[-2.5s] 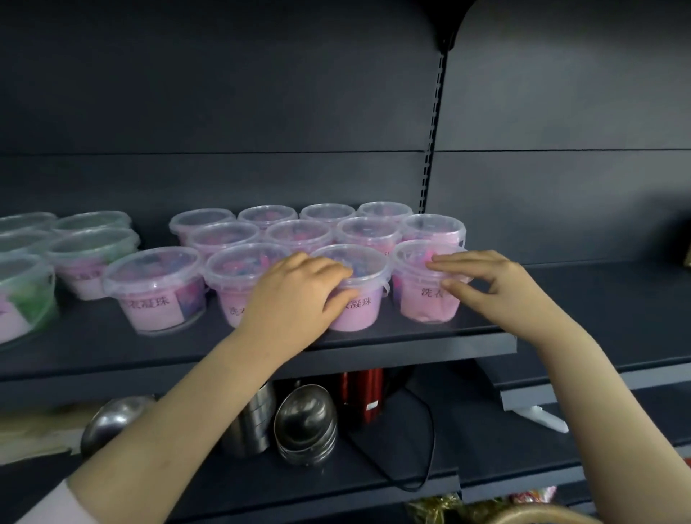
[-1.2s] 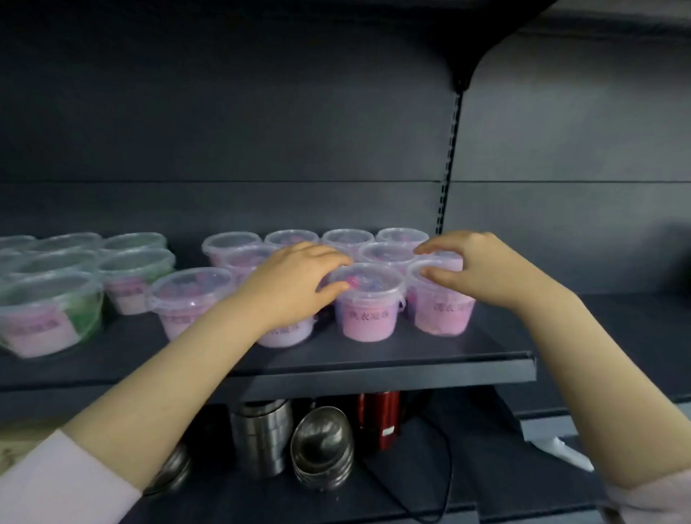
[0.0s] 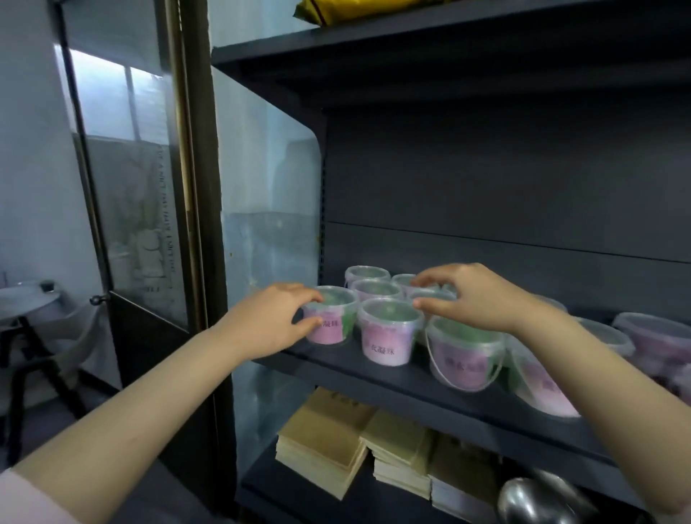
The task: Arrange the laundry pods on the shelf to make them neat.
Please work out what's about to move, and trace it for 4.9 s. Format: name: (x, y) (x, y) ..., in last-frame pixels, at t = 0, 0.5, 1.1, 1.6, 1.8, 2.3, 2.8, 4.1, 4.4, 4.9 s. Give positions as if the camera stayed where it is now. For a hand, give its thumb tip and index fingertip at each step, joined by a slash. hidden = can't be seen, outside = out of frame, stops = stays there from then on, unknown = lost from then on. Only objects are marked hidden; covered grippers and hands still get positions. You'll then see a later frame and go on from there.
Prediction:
tub of green laundry pods: (329, 314) (323, 312) (289, 299) (280, 298) (270, 299) (261, 299) (271, 308) (294, 317) (299, 320) (299, 320)
tub of green laundry pods: (376, 292) (376, 292) (376, 292) (367, 303) (357, 303) (329, 296) (336, 286) stops
tub of green laundry pods: (367, 276) (367, 276) (347, 282) (348, 274) stops
tub of green laundry pods: (389, 331) (389, 331) (389, 331) (389, 331) (389, 331) (389, 331) (389, 331) (364, 336) stops
tub of green laundry pods: (430, 295) (430, 295) (430, 295) (430, 295) (430, 295) (430, 295) (430, 295) (430, 295) (430, 295) (423, 309)
left hand: (323, 317)/(327, 294) (316, 313)/(323, 295) (281, 301)/(295, 287) (269, 300)/(284, 291) (258, 298)/(276, 291) (247, 299)/(266, 292) (254, 304)/(280, 299) (300, 308)/(318, 305) (306, 312)/(321, 305) (333, 297)/(347, 285)
right hand: (410, 300)/(407, 283) (360, 282)/(360, 272) (345, 275)/(350, 275) (349, 284)/(358, 282) (346, 298)/(350, 289) (318, 292)/(322, 283) (331, 282)/(332, 273) (347, 327)/(349, 316) (340, 325)/(343, 314) (407, 288)/(422, 300)

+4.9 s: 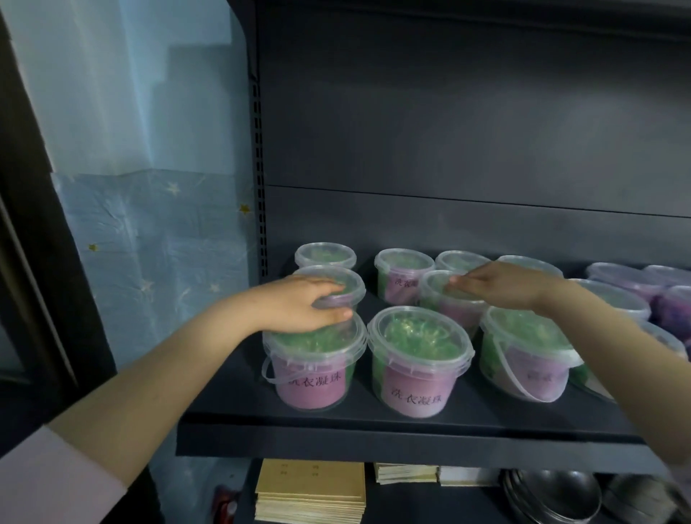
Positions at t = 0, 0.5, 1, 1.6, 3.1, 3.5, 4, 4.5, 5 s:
tub of green laundry pods: (418, 362) (418, 362) (418, 362) (418, 362) (410, 369) (418, 372) (429, 371) (422, 369) (420, 370)
tub of green laundry pods: (451, 298) (399, 292) (407, 290) stops
tub of green laundry pods: (404, 274) (404, 274) (393, 262) (380, 261) stops
tub of green laundry pods: (529, 353) (529, 353) (529, 353) (529, 353) (529, 353) (529, 353) (524, 351) (513, 365) (514, 366)
left hand: (355, 313)/(348, 283) (352, 311)/(349, 283) (352, 311)/(347, 284) (352, 310)/(348, 283) (336, 357)/(348, 333) (386, 350)/(390, 313) (471, 350)/(453, 332) (470, 356)/(441, 333) (476, 359)/(443, 324)
right hand: (446, 280)/(446, 287) (389, 277)/(396, 286) (379, 249)/(394, 264) (373, 244)/(378, 253) (426, 373)/(407, 335) (471, 351)/(455, 310) (544, 346)/(529, 337) (526, 363)/(514, 347) (525, 354)/(507, 328)

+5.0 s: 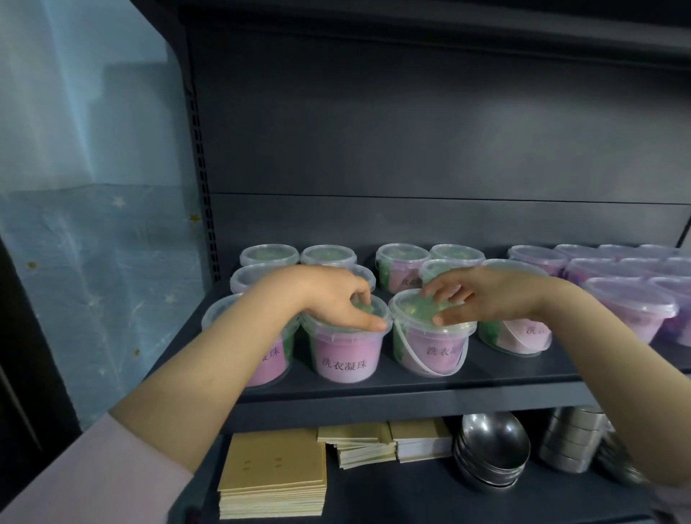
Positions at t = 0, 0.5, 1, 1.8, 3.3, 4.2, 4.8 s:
tub of green laundry pods: (445, 271) (447, 280) (404, 279) stops
tub of green laundry pods: (402, 266) (402, 266) (402, 266) (381, 256) stops
tub of green laundry pods: (518, 326) (518, 326) (518, 326) (518, 326) (518, 326) (530, 314) (526, 319)
left hand: (388, 324)/(368, 302) (379, 287)/(363, 267) (379, 297)/(362, 276) (379, 297)/(362, 274) (378, 335)/(383, 303) (467, 297)/(446, 266) (480, 302)/(452, 282)
right hand: (432, 317)/(420, 299) (448, 270)/(447, 276) (403, 277)/(430, 295) (378, 251)/(378, 258) (446, 335)/(423, 314) (529, 299)/(509, 287) (527, 309)/(499, 297)

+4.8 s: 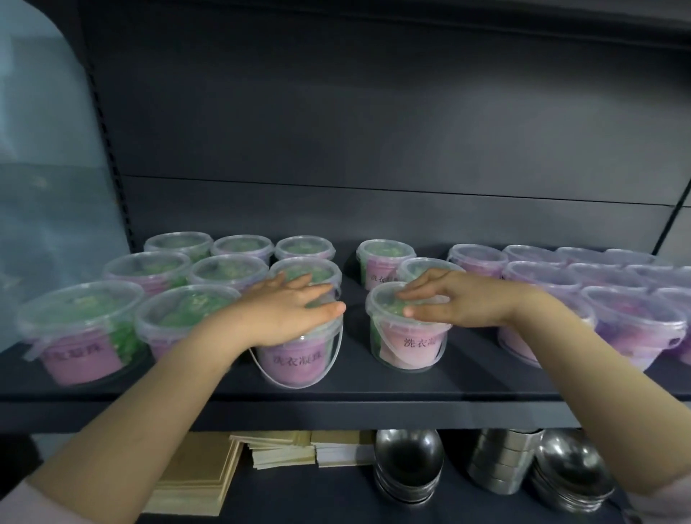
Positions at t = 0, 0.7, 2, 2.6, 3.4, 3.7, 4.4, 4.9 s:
tub of green laundry pods: (409, 325) (387, 342) (393, 339) (393, 339) (393, 339) (393, 339) (389, 337) (395, 343)
tub of green laundry pods: (426, 270) (426, 270) (369, 276) (373, 276) (373, 278) (373, 278) (378, 274) (378, 274)
tub of green laundry pods: (385, 261) (385, 261) (385, 261) (377, 251) (365, 250) stops
left hand: (344, 303)/(337, 280) (344, 303)/(334, 280) (347, 286)/(338, 266) (347, 286)/(338, 264) (348, 285)/(338, 266) (347, 272)/(336, 253) (327, 333)/(331, 311) (376, 314)/(378, 286)
right hand: (402, 314)/(390, 299) (373, 327)/(368, 305) (370, 276)/(383, 291) (365, 241)/(370, 254) (359, 256)/(356, 267) (355, 255)/(351, 264) (387, 335)/(372, 314) (452, 312)/(438, 284)

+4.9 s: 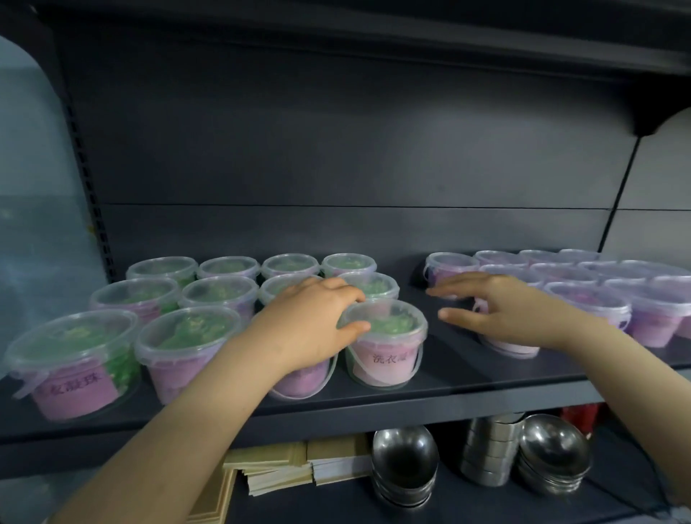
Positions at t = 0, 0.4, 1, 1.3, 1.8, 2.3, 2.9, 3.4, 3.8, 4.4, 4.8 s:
tub of pink and blue laundry pods: (510, 327) (516, 317) (475, 331) (466, 335) stops
tub of pink and blue laundry pods: (510, 276) (510, 276) (510, 276) (510, 276) (510, 276) (504, 292) (433, 283) (432, 281) (438, 281) stops
tub of pink and blue laundry pods: (450, 268) (450, 268) (450, 268) (450, 268) (450, 268) (450, 268) (450, 268) (450, 268) (450, 268) (416, 262) (401, 264)
left hand: (370, 321)/(368, 295) (427, 304)/(413, 274) (421, 303)/(409, 289) (421, 305)/(410, 291) (422, 284)/(409, 272) (423, 300)/(399, 280) stops
right hand: (437, 314)/(422, 289) (509, 307)/(491, 293) (475, 334)/(454, 314) (479, 342)/(455, 321) (478, 310)/(458, 290) (500, 280)/(495, 281) (441, 291)/(430, 287) (439, 300)/(422, 286) (441, 272)/(425, 268) (418, 263)/(412, 269) (404, 272)/(395, 268)

